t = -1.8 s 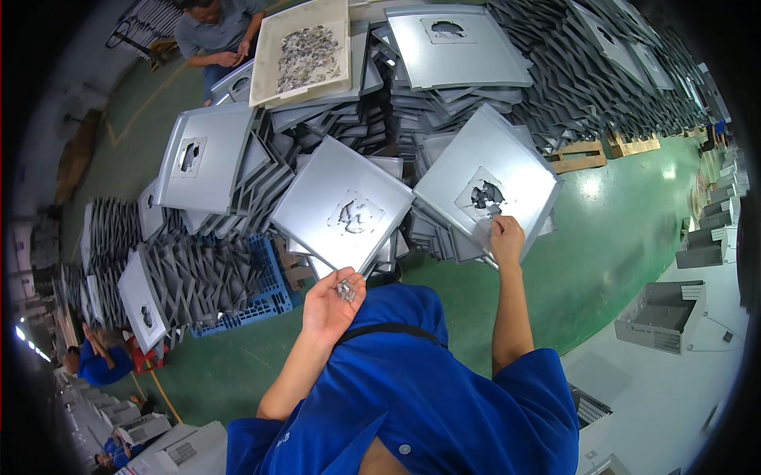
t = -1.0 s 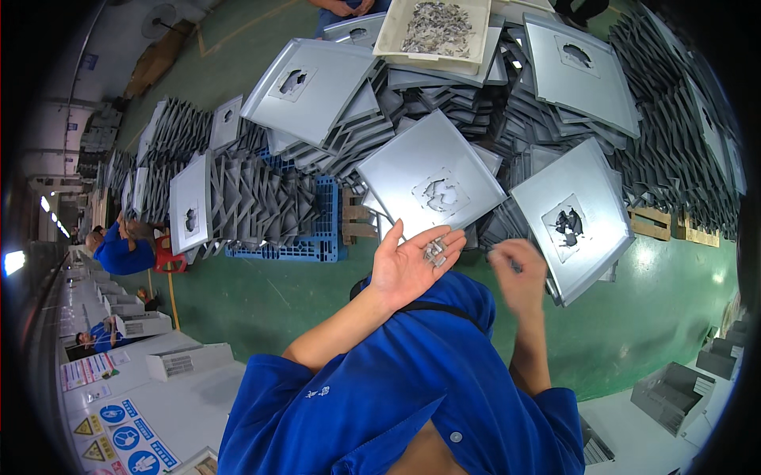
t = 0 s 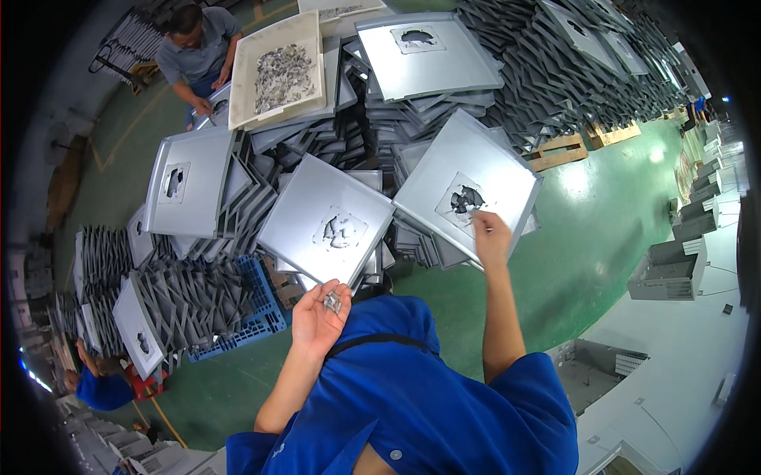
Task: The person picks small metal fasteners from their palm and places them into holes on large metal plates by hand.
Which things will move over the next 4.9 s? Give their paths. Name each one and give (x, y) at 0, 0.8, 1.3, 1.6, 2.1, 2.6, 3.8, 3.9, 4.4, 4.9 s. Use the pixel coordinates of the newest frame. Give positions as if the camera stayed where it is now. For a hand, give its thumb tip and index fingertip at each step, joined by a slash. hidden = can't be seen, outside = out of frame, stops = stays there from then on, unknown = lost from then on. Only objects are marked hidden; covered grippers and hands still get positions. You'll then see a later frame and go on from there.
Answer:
left hand: (317, 286)/(333, 285) (321, 287)/(338, 286) (321, 292)/(337, 289) (315, 284)/(343, 280) (297, 282)/(343, 267) (300, 279)/(347, 270) (319, 287)/(336, 286) (319, 287)/(336, 286) (322, 289)/(339, 288) (327, 287)/(344, 286)
right hand: (477, 220)/(477, 214) (486, 211)/(486, 207) (481, 209)/(480, 206) (487, 206)/(488, 203) (378, 289)/(376, 282) (349, 303)/(349, 295) (492, 211)/(495, 207) (490, 210)/(493, 207) (493, 209)/(491, 207) (488, 203)/(490, 204)

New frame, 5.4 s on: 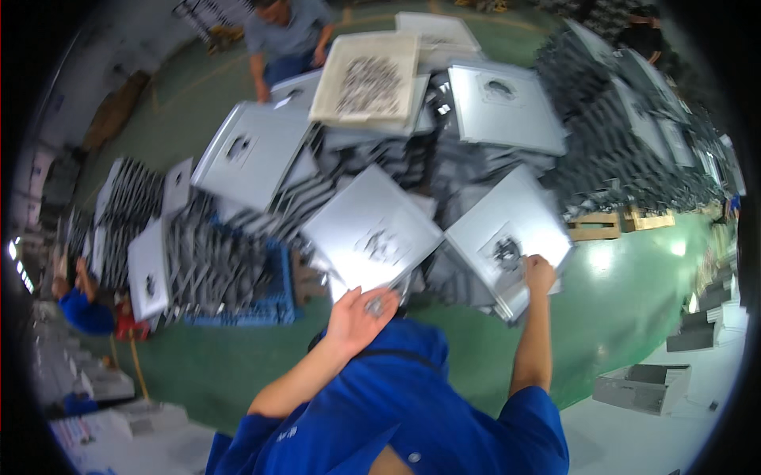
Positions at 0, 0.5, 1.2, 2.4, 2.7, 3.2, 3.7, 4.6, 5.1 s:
handful of small metal fasteners: (375, 306) (382, 297) (384, 293) (386, 300) (387, 301) (363, 309) stops
small metal fastener: hidden hidden hidden (411, 285) (460, 280) (531, 247) (508, 233) (507, 233) hidden
left hand: (359, 286)/(384, 292) (343, 273)/(393, 275) (343, 270)/(398, 271) (344, 275)/(397, 278) (357, 279)/(398, 284) (361, 291)/(363, 306) (357, 291)/(361, 305) (362, 294)/(362, 308) (363, 293)/(364, 307)
right hand: (527, 257)/(530, 261) (434, 288)/(436, 282) (391, 307)/(391, 298) (412, 292)/(410, 284) (463, 278)/(465, 268) (533, 248)/(536, 246) (511, 236)/(511, 232) (509, 235)/(511, 231) (539, 243)/(539, 243)

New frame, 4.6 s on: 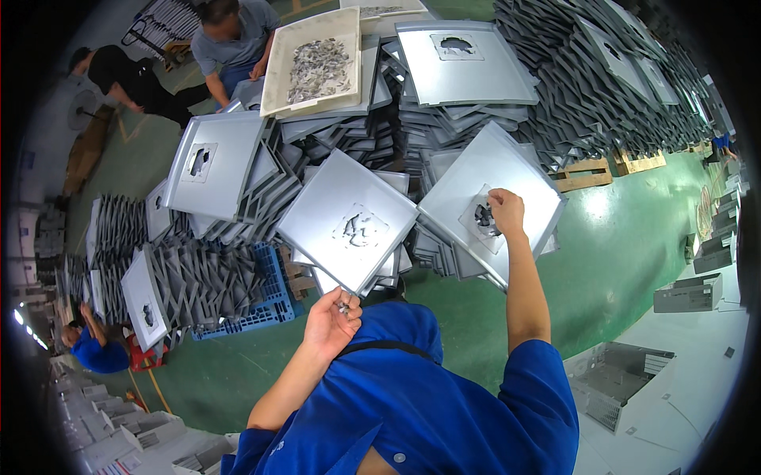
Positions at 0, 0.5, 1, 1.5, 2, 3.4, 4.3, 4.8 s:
square metal plate with central cutout: (485, 202) (485, 202) (491, 204) (503, 203) (430, 181) (150, 297) (145, 300) (145, 300)
handful of small metal fasteners: (342, 308) (344, 306) (357, 301) (367, 287) (337, 280) (235, 337) (221, 335) (222, 328)
left hand: (338, 288)/(341, 303) (339, 286)/(343, 301) (353, 282)/(355, 295) (364, 268)/(366, 278) (330, 261)/(334, 269) (229, 330)/(230, 333) (215, 327)/(215, 329) (217, 314)/(218, 321)
right hand: (490, 197)/(491, 193) (523, 201)/(524, 201) (527, 258)/(532, 260) (511, 208)/(505, 202) (455, 184)/(448, 167) (165, 252)/(162, 249) (211, 256)/(214, 250) (274, 322)/(273, 315)

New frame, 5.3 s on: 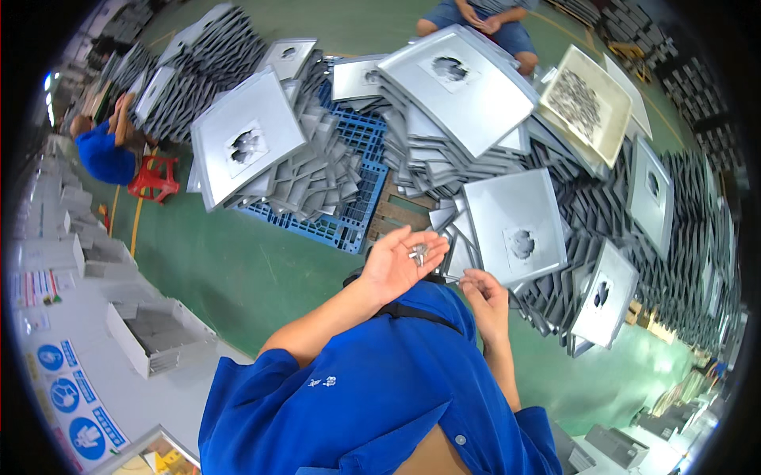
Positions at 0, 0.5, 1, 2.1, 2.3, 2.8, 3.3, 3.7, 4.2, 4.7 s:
handful of small metal fasteners: (419, 253) (484, 285) (502, 294) (508, 169) (540, 129) hidden hidden hidden hidden hidden
left hand: (406, 224)/(436, 237) (465, 245)/(502, 266) (488, 255)/(522, 282) (516, 157)/(521, 164) (548, 121)/(552, 128) (573, 110)/(570, 109) (561, 105)/(561, 94) (577, 100)/(587, 94) (545, 95)/(555, 105) (545, 117)/(552, 106)
right hand: (467, 285)/(466, 273) (494, 303)/(498, 294) (497, 309)/(504, 297) (495, 295)/(496, 290) (474, 295)/(476, 293) (449, 311)/(449, 311) (440, 313)/(439, 313) (422, 315)/(420, 315) (429, 301)/(429, 299) (436, 304)/(436, 304)

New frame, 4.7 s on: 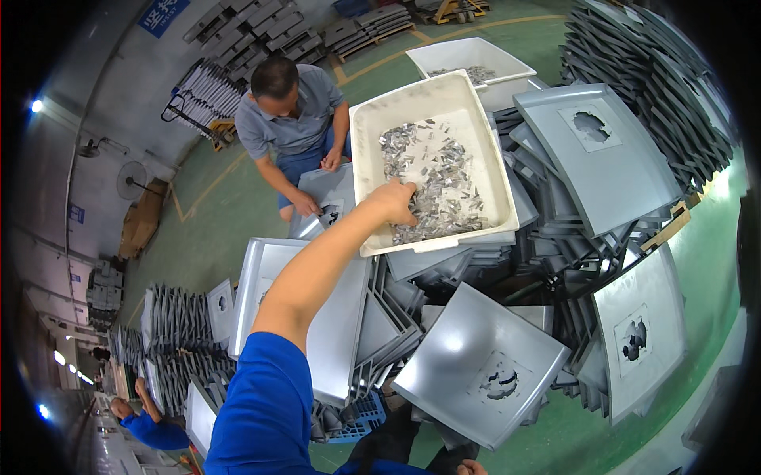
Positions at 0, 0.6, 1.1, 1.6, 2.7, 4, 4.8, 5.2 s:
handful of small metal fasteners: hidden hidden (404, 220) (365, 197) outside outside outside outside
small metal fastener: hidden hidden hidden hidden hidden hidden outside (385, 474)
left hand: (411, 222)/(409, 194) (431, 220)/(419, 200) (412, 197)/(412, 206) (366, 183)/(374, 183) (406, 461)/(439, 455) outside outside outside
right hand: (460, 467)/(463, 462) (463, 471)/(466, 465) (466, 472)/(469, 466) (470, 474)/(474, 467) outside outside outside outside/(387, 473)

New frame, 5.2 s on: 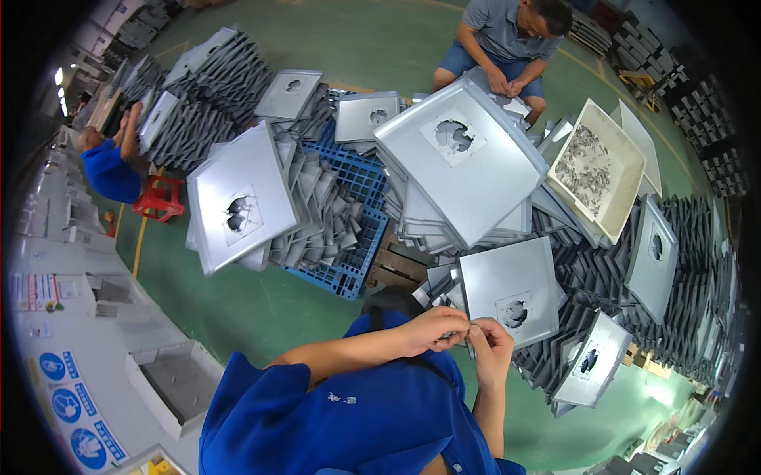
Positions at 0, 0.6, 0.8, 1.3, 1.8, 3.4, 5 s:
handful of small metal fasteners: (448, 335) (389, 274) (391, 282) (401, 282) (399, 262) (383, 230) hidden
small metal fastener: (471, 324) (473, 185) (471, 165) (469, 167) (463, 164) hidden hidden
small metal fastener: hidden hidden hidden hidden hidden (438, 195) (469, 157)
left hand: (467, 328)/(462, 335) (401, 257)/(400, 271) (401, 264)/(400, 277) (411, 265)/(411, 277) (407, 246)/(411, 254) (380, 213)/(400, 216) unknown
right hand: (474, 327)/(472, 324) (474, 185)/(476, 188) (470, 167)/(472, 169) (470, 168)/(472, 169) (466, 165)/(470, 164) (443, 191)/(442, 193) (470, 156)/(472, 155)

